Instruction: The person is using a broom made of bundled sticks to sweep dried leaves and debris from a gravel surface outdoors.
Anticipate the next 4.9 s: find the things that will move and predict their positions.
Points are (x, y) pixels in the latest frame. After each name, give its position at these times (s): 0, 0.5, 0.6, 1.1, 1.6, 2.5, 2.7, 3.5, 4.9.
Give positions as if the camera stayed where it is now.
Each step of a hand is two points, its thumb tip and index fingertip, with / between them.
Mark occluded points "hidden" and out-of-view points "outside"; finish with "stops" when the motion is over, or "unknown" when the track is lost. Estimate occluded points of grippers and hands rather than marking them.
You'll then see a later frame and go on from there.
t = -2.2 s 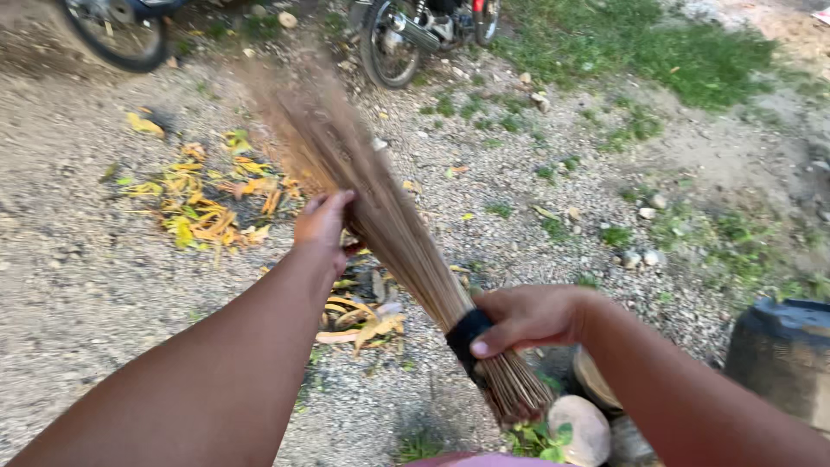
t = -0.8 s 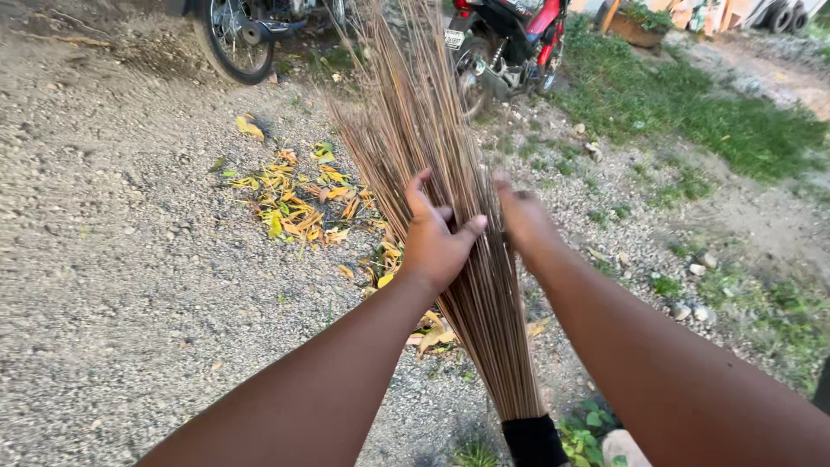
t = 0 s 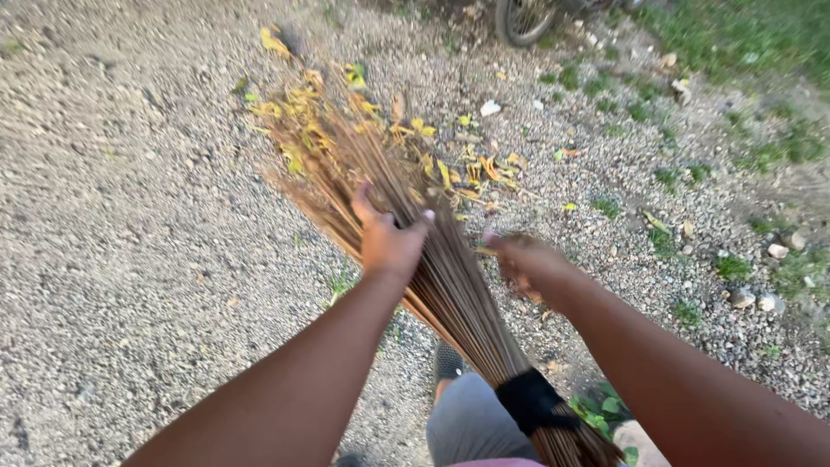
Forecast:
stick broom with black band: (434, 279) (415, 251) (419, 248) (526, 239) (502, 252) (578, 315) (550, 336) (596, 325) (510, 203)
pile of dried leaves: (389, 143) (389, 143) (389, 143) (490, 166) (492, 183) (517, 196) (531, 199) (531, 199) (531, 146)
left hand: (430, 215)/(365, 183) (402, 233)/(362, 212) (408, 243)/(373, 230) (487, 252)/(463, 245) (445, 297)/(444, 307) (494, 343)/(494, 357) (496, 338)/(498, 349) (528, 321)/(519, 334) (540, 201)/(545, 218)
right hand: (489, 241)/(494, 257) (426, 278)/(438, 297) (422, 255)/(427, 269) (516, 270)/(519, 282) (499, 261)/(497, 272) (576, 336)/(575, 354) (571, 337)/(569, 355) (597, 344)/(602, 370) (523, 211)/(512, 221)

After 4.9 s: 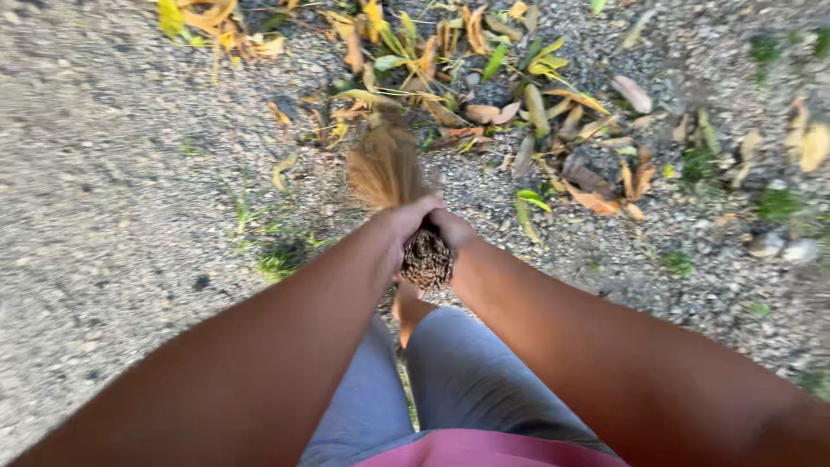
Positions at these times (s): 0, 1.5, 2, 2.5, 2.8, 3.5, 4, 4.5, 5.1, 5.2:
stick broom with black band: (402, 195) (218, 128) (181, 23) outside outside outside outside outside outside outside
pile of dried leaves: (454, 91) outside outside outside outside outside outside outside stops
left hand: (445, 203)/(451, 227) (250, 114)/(266, 142) (169, 20)/(206, 69) outside outside outside outside outside outside outside
right hand: (423, 207)/(402, 223) (264, 139)/(240, 152) (210, 70)/(190, 90) outside outside outside outside outside outside outside

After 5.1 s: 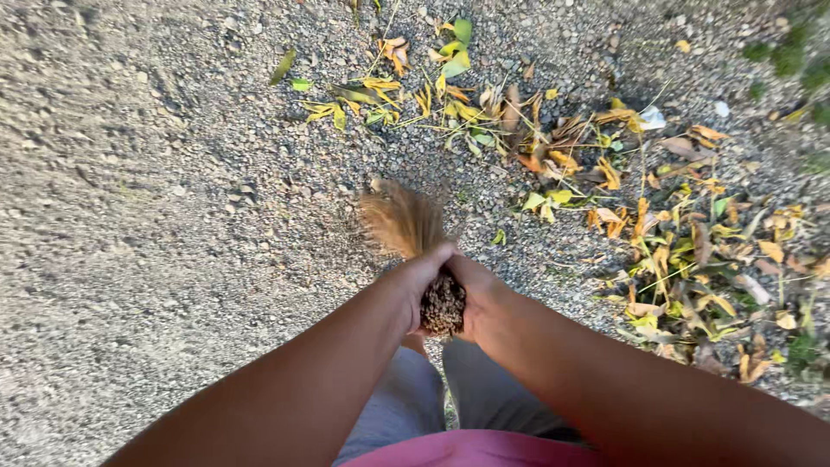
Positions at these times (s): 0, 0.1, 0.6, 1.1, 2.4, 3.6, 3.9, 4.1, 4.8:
stick broom with black band: (420, 240) (451, 221) (276, 110) outside outside outside outside outside outside
pile of dried leaves: (648, 221) (648, 221) (648, 221) outside (644, 234) stops
left hand: (455, 248)/(458, 277) (467, 235)/(472, 267) (319, 103)/(327, 134) outside/(467, 33) outside outside outside outside outside
right hand: (433, 248)/(406, 271) (441, 242)/(416, 262) (303, 117)/(285, 142) (450, 12)/(417, 24) outside outside outside outside outside

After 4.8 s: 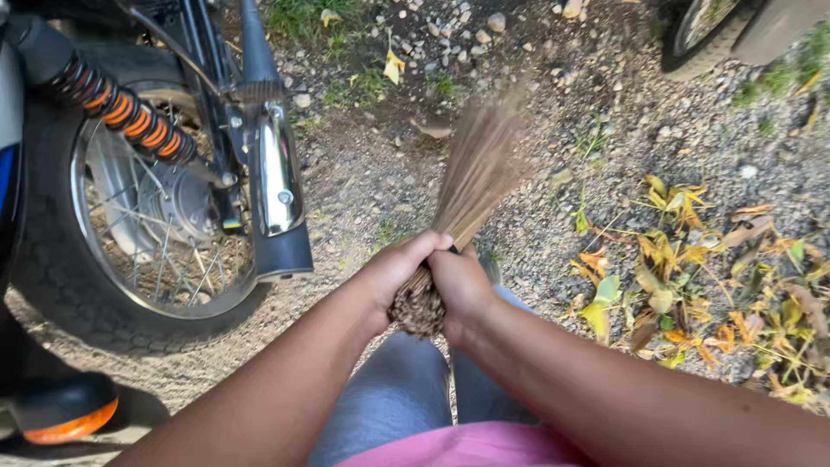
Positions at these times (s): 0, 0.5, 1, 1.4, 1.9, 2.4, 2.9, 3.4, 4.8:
stick broom with black band: (455, 218) (387, 103) outside outside outside outside outside outside outside
left hand: (444, 232)/(459, 247) (432, 81)/(434, 105) outside outside outside outside outside outside outside
right hand: (428, 247)/(426, 241) (409, 106)/(399, 127) (454, 14)/(436, 41) outside outside outside outside outside outside

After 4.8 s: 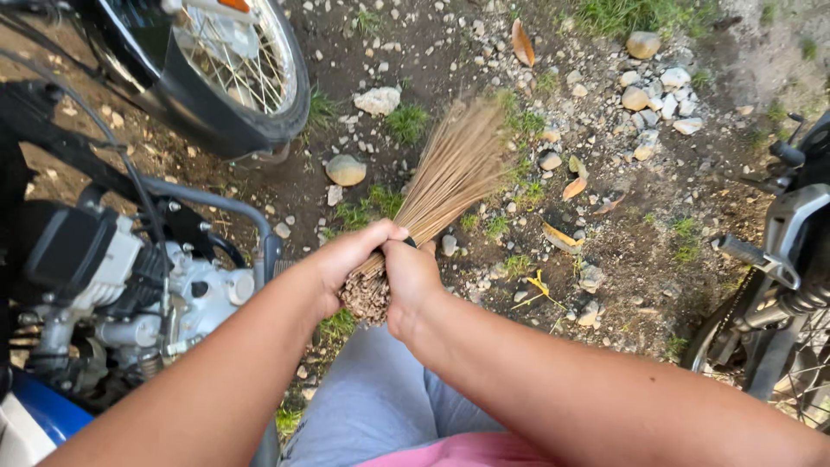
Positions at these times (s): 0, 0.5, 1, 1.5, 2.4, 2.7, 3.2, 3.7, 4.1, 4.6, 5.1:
stick broom with black band: (425, 210) (490, 166) (495, 90) outside outside outside outside outside outside outside outside
left hand: (399, 229)/(419, 251) (493, 136)/(494, 179) (516, 84)/(506, 124) outside outside outside outside outside outside outside outside
right hand: (386, 240)/(398, 230) (481, 163)/(464, 167) (504, 100)/(486, 110) outside outside outside outside outside outside outside outside

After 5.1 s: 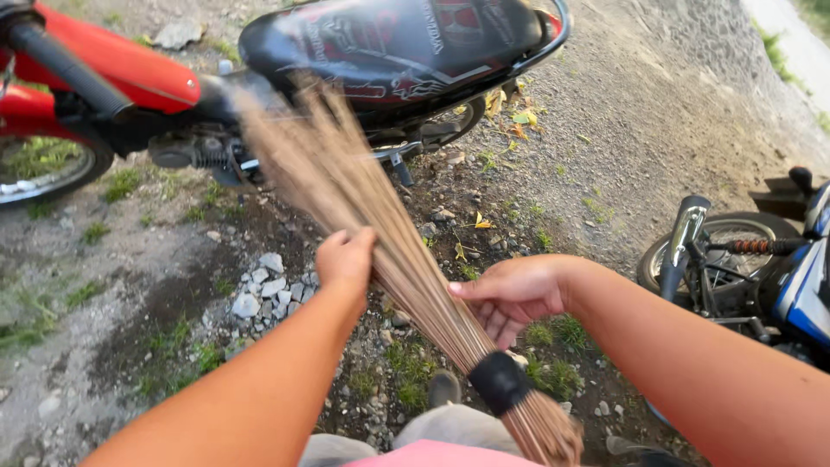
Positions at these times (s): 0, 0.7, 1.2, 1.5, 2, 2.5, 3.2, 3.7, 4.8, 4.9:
stick broom with black band: (409, 270) (679, 294) (708, 276) (675, 283) (626, 273) (501, 295) (536, 233) (475, 212) (564, 228) (557, 231)
left hand: (371, 231)/(372, 238) (728, 247)/(696, 244) (768, 258)/(729, 255) (701, 240)/(667, 240) (637, 241)/(602, 239) (500, 277)/(477, 272) (480, 267)/(468, 273) (472, 218)/(471, 237) (578, 232)/(578, 244) (577, 227)/(579, 240)
right hand: (453, 285)/(454, 323) (687, 247)/(666, 249) (754, 198)/(724, 207) (739, 229)/(721, 234) (656, 216)/(664, 215) (570, 351)/(555, 354) (556, 231)/(549, 244) (489, 201)/(485, 217) (566, 244)/(561, 251) (564, 234)/(561, 241)

